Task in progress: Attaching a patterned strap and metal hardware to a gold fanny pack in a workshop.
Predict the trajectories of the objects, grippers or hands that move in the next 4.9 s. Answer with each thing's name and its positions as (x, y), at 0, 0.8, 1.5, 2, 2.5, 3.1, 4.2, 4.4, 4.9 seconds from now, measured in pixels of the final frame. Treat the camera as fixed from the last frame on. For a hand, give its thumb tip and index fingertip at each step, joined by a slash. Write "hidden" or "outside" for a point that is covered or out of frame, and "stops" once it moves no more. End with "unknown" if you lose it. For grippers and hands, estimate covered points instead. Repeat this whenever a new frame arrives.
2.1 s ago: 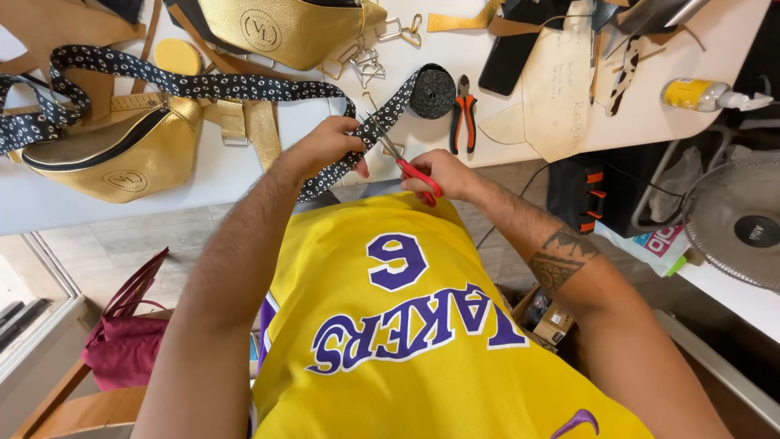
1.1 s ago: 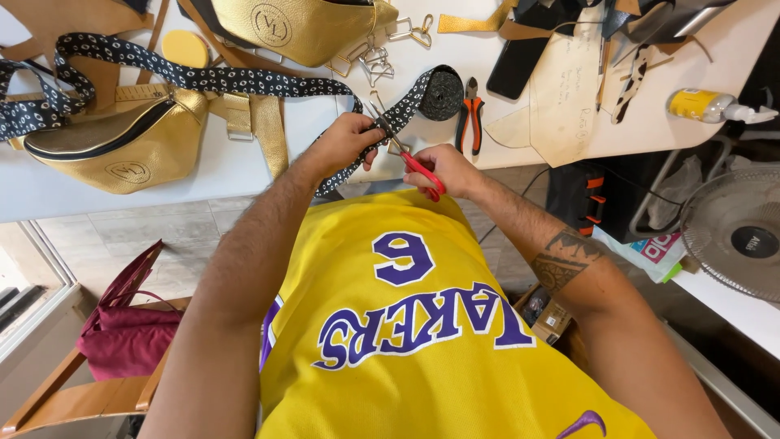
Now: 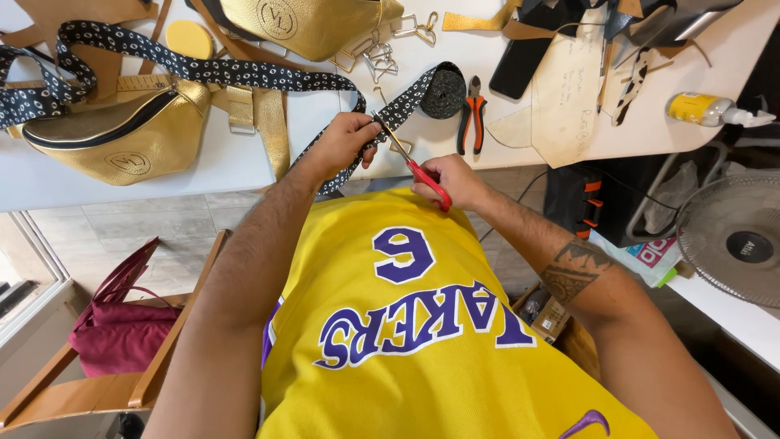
red-handled scissors: (412, 163) (399, 153) (395, 148) (548, 124) (565, 123) (556, 123) stops
long black patterned strap: (217, 72) (214, 70) (210, 70) (232, 73) (233, 93) hidden (104, 76) (106, 77) (103, 83)
metal swivel clasp: hidden hidden hidden hidden hidden (401, 52) (348, 130) (360, 152) (369, 174)
left hand: (379, 128)/(380, 147) (375, 130)/(374, 149) (372, 134)/(367, 153) (295, 133)/(295, 163) (9, 126)/(72, 143) unknown
right hand: (413, 188)/(415, 185) (402, 178)/(403, 176) (399, 174)/(400, 166) (518, 147)/(547, 134) (539, 143)/(556, 135) (399, 55)/(396, 45) (350, 148)/(357, 138) (355, 161)/(359, 161) (372, 179)/(363, 176)

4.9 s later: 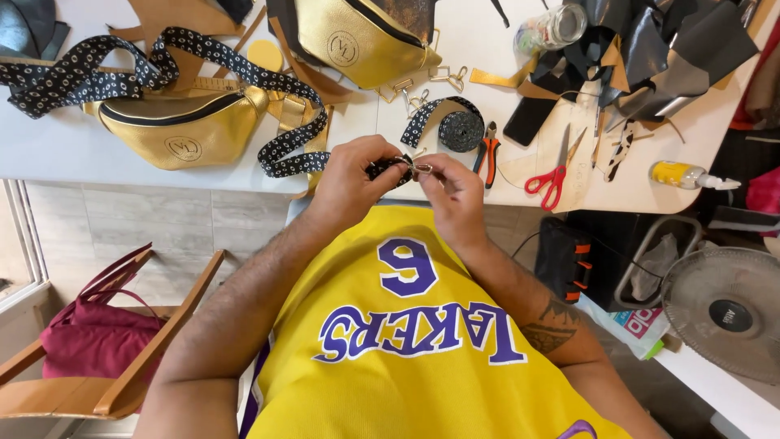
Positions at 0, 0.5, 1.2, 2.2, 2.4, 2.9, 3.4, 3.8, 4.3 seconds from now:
long black patterned strap: (232, 61) (220, 60) (225, 57) (231, 56) (230, 57) (239, 51) (220, 49) (197, 51) (199, 54)
metal swivel clasp: (417, 168) (406, 197) (405, 189) (376, 192) (374, 199) (368, 218) (326, 234) (323, 220) hidden
rectangular metal slider buckle: (439, 73) (439, 73) (439, 73) (439, 73) (439, 73) (439, 73) (433, 77) (445, 90) (412, 174)
left hand: (401, 166)/(404, 160) (400, 190)/(400, 183) (411, 202)/(418, 166) (386, 207)/(392, 177) (395, 224)/(404, 190) (399, 223)/(386, 226) (360, 227)/(345, 233) (354, 210)/(350, 207) (365, 202)/(371, 195)
right hand: (419, 173)/(411, 169) (403, 192)/(398, 182) (411, 184)/(409, 178) (453, 193)/(448, 186) (446, 197)/(440, 190) (439, 151)/(437, 147) (432, 86)/(441, 81) (437, 95)/(441, 92) (423, 164)/(432, 146)

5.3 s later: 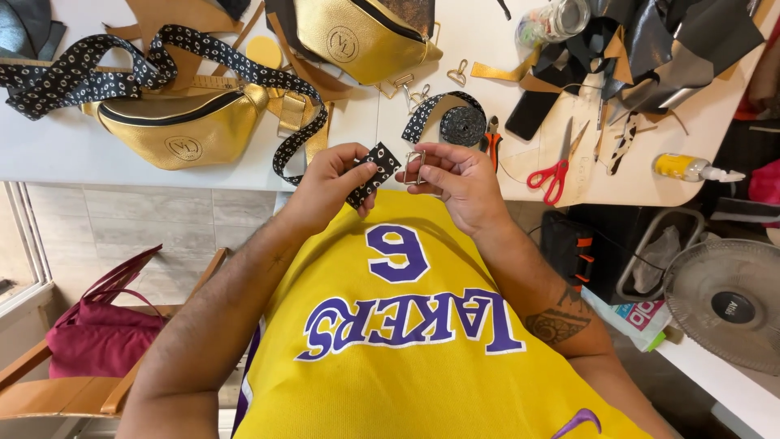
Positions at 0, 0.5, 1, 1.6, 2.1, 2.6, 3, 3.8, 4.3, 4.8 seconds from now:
rectangular metal slider buckle: (413, 168) (420, 149) (410, 164) (408, 159) (400, 147) (405, 144) (407, 151) (430, 144) (437, 158) (429, 158)
left hand: (374, 170)/(384, 173) (382, 157)/(392, 161) (391, 159)/(393, 164) (393, 157)/(387, 164) (384, 149)/(379, 157) (386, 152)/(382, 160) (389, 151)/(383, 160) (402, 151)/(402, 162) (400, 158)/(405, 179) (406, 166)/(400, 187)
right hand: (421, 173)/(416, 148) (428, 151)/(431, 140) (419, 165)/(421, 150) (424, 165)/(422, 150) outside (571, 320)/(562, 336) (428, 155)/(417, 144) (438, 156)/(431, 150) (444, 162)/(441, 145) (433, 161)/(440, 132)

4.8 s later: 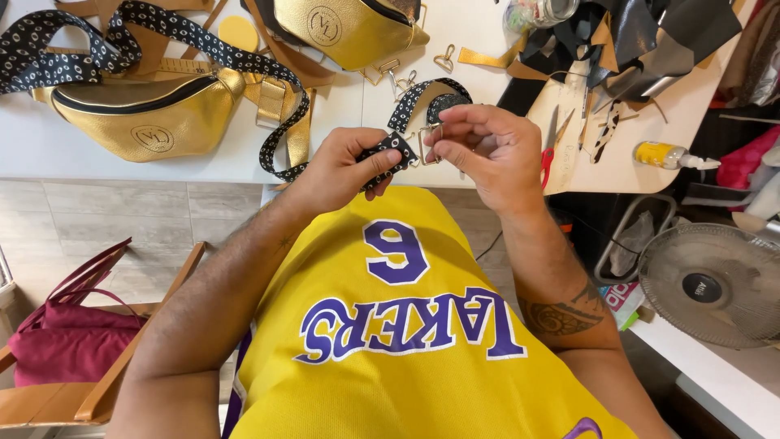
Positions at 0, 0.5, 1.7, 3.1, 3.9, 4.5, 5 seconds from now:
long black patterned strap: (201, 39) (199, 36) (200, 44) (220, 36) (213, 36) (222, 37) (215, 42)
rectangular metal slider buckle: (429, 144) (418, 146) (428, 155) (415, 147) (416, 160) (408, 166) (413, 143)
left hand: (401, 153)/(395, 175) (410, 156)/(402, 163) (411, 161)/(415, 167) (421, 169)/(420, 131) (423, 174)/(425, 139) (405, 162)/(411, 153) (413, 130)/(410, 130)
right hand: (431, 147)/(438, 116) (424, 146)/(423, 135) (430, 151)/(437, 134) (410, 157)/(418, 151) (417, 154)/(418, 133) (408, 164)/(407, 146) (417, 141)/(401, 132)

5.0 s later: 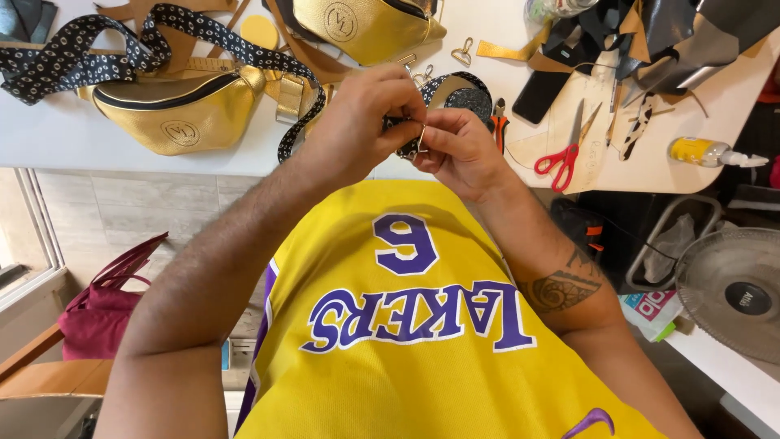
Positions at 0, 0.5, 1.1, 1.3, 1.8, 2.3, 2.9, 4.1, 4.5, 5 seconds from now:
long black patterned strap: (225, 38) (217, 40) (221, 36) (217, 32) (216, 31) (217, 44) (193, 56) (195, 51) stops
rectangular metal slider buckle: (420, 137) (434, 122) (398, 108) (370, 115) (325, 128) (373, 167) (363, 169) (424, 158) (435, 153) (448, 156)
left hand: (419, 123)/(415, 122) (431, 118)/(433, 100) (406, 131)/(401, 80) (376, 136)/(373, 87) (334, 147)/(333, 107) (390, 182)/(381, 113) (326, 181)/(320, 135) (224, 154)/(239, 140) (233, 168)/(217, 119) (243, 148)/(229, 132)
right hand: (424, 134)/(410, 126) (428, 107)/(426, 105) (481, 91)/(477, 89) (520, 96)/(521, 94) (580, 119)/(582, 117) (370, 187)/(374, 136) (361, 182)/(354, 152) (418, 171)/(425, 142) (428, 166)/(436, 136) (441, 165)/(453, 132)

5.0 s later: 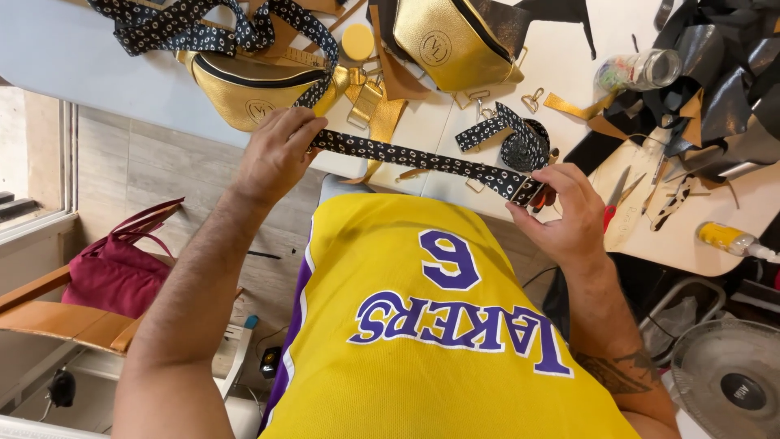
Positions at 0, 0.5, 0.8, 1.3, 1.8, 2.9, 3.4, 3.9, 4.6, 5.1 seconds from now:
long black patterned strap: (328, 46) (331, 46) (335, 46) (320, 44) (313, 40) (303, 46) (325, 80) (239, 79) (37, 28) (194, 32)
metal swivel clasp: hidden hidden hidden (362, 81) (362, 81) (362, 81) hidden hidden hidden (182, 24)
rectangular metal slider buckle: (525, 190) (526, 198) (500, 191) (476, 201) (457, 208) (417, 208) (456, 232) (419, 164) (209, 85) hidden
left hand: (327, 141)/(324, 124) (324, 140)/(320, 127) (345, 157)/(339, 137) (469, 188)/(466, 176) (453, 215)/(448, 207) (411, 135)/(387, 101) (315, 45)/(298, 15) (204, 48)/(198, 10) outside (162, 14)/outside
right hand: (514, 197)/(537, 171) (512, 204)/(536, 178) (498, 200)/(506, 179) (463, 196)/(462, 170) (478, 150)/(466, 148) (457, 208)/(453, 199) (519, 241)/(513, 227) (535, 174)/(530, 156) (318, 124)/(307, 104) (417, 167)/(407, 153)

